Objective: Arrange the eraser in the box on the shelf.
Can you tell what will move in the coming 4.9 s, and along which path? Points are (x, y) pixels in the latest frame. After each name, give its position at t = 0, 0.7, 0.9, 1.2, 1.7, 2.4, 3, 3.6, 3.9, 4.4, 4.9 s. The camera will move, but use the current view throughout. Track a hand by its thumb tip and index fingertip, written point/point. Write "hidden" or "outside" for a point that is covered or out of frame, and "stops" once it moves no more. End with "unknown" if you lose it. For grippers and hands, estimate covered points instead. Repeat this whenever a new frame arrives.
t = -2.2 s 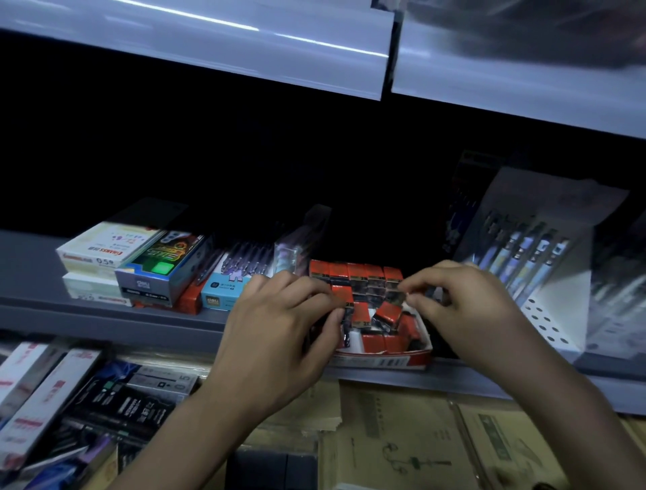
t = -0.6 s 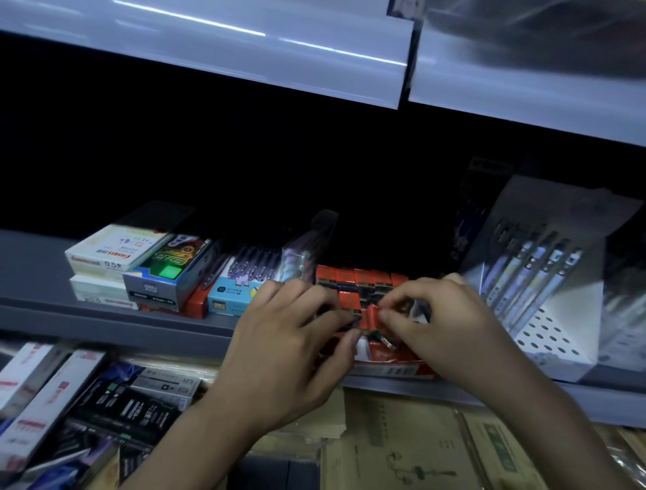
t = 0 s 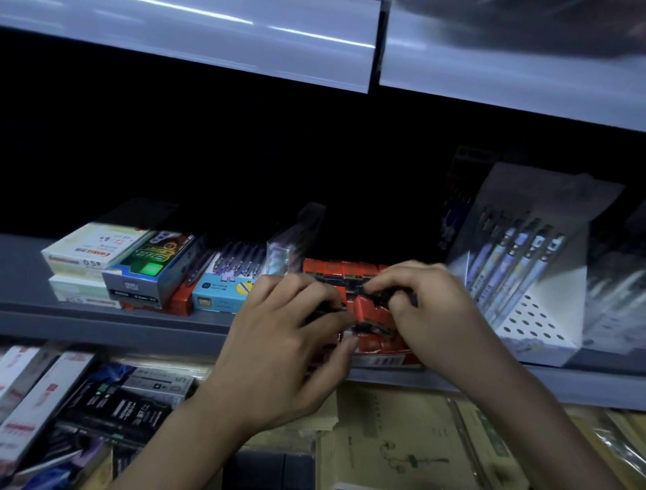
small eraser in red sleeve: (371, 315) (381, 318) (382, 319) (384, 319) (385, 319) (388, 319) (387, 320) (382, 319) (382, 317) (377, 314) (362, 297)
left hand: (353, 329)/(349, 318) (362, 346)/(348, 324) (362, 341)/(343, 323) (363, 341)/(346, 320) (362, 348)/(345, 322) (358, 352)/(340, 322) (362, 354)/(345, 321) (363, 347)/(353, 313) (362, 342)/(350, 313) (359, 334)/(352, 310) (330, 315)/(324, 316)
right hand: (396, 292)/(363, 290) (390, 305)/(362, 289) (383, 312)/(364, 303) (380, 308)/(349, 282) (372, 302)/(346, 275) (405, 285)/(374, 276) (379, 311)/(386, 296) (366, 281)/(370, 287) (385, 306)/(384, 304) (357, 314)/(394, 298) (355, 286)/(377, 290)

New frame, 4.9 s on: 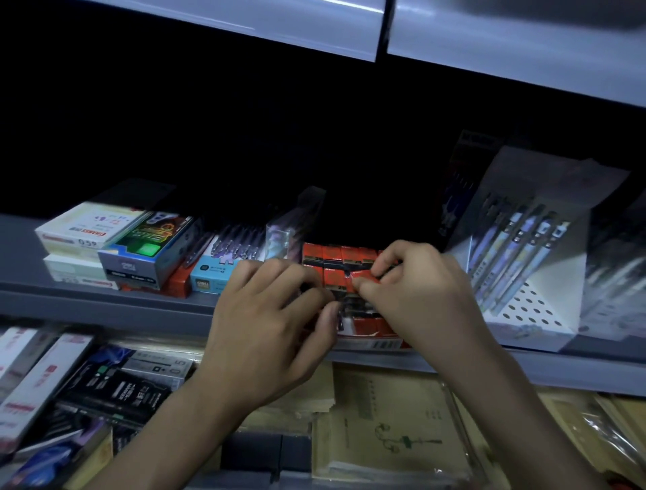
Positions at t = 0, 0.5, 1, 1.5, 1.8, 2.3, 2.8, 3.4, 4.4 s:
small eraser in red sleeve: (400, 315) (400, 315) (388, 303) (377, 274) (389, 273) (374, 296) (373, 299) (373, 299) (345, 308)
small eraser in red sleeve: (386, 326) (386, 326) (386, 326) (386, 326) (386, 326) (386, 326) (383, 324) (392, 304) (359, 325)
left hand: (330, 298)/(324, 299) (353, 319)/(357, 284) (353, 314)/(353, 289) (343, 298)/(344, 279) (310, 276)/(317, 272) (307, 277)/(313, 281) (308, 278)/(312, 286) (309, 278)/(310, 289) (292, 265)/(307, 288)
right hand: (355, 270)/(377, 274) (399, 295)/(400, 284) (385, 301)/(398, 311) (404, 279)/(380, 261) (404, 283)/(400, 272) (368, 295)/(370, 290) (368, 310)/(403, 318) (387, 308)/(403, 313) (334, 292)/(373, 326)

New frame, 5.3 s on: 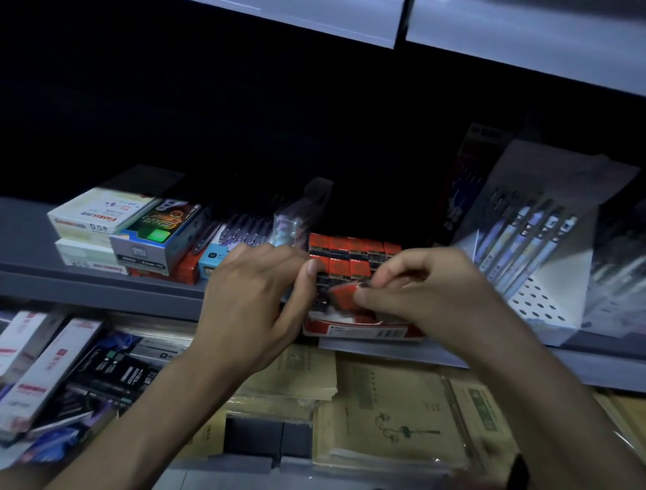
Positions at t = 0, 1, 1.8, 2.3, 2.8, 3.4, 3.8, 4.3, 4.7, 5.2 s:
small eraser in red sleeve: (346, 296) (382, 283) (381, 278) (379, 280) (379, 280) (379, 280) hidden hidden hidden hidden
small eraser in red sleeve: (364, 316) (364, 316) (364, 316) (354, 314) (378, 298) (379, 271) stops
left hand: (306, 258)/(311, 278) (323, 297)/(293, 280) (321, 290)/(293, 301) (318, 287)/(298, 309) (320, 286)/(292, 313) (332, 281)/(295, 295) (342, 271)/(300, 289) (352, 283)/(333, 274) (331, 284)/(322, 249) (319, 279)/(302, 263)
right hand: (352, 294)/(374, 293) (386, 262)/(393, 270) (374, 288)/(395, 297) (334, 319)/(375, 315) (369, 293)/(391, 308) (380, 255)/(388, 281) (405, 269)/(375, 237) (424, 285)/(402, 255) (374, 284)/(375, 253) (381, 290)/(382, 261)

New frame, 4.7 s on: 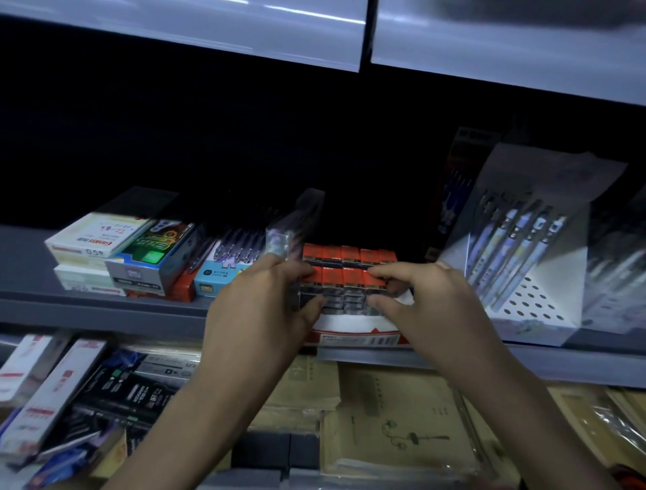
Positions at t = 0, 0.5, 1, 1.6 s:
left hand: (325, 295)/(314, 261) (313, 291)/(295, 276) (336, 344)/(326, 304) (327, 325)/(309, 284)
right hand: (368, 293)/(368, 262) (375, 298)/(375, 269) (391, 336)/(389, 331) (396, 331)/(386, 313)

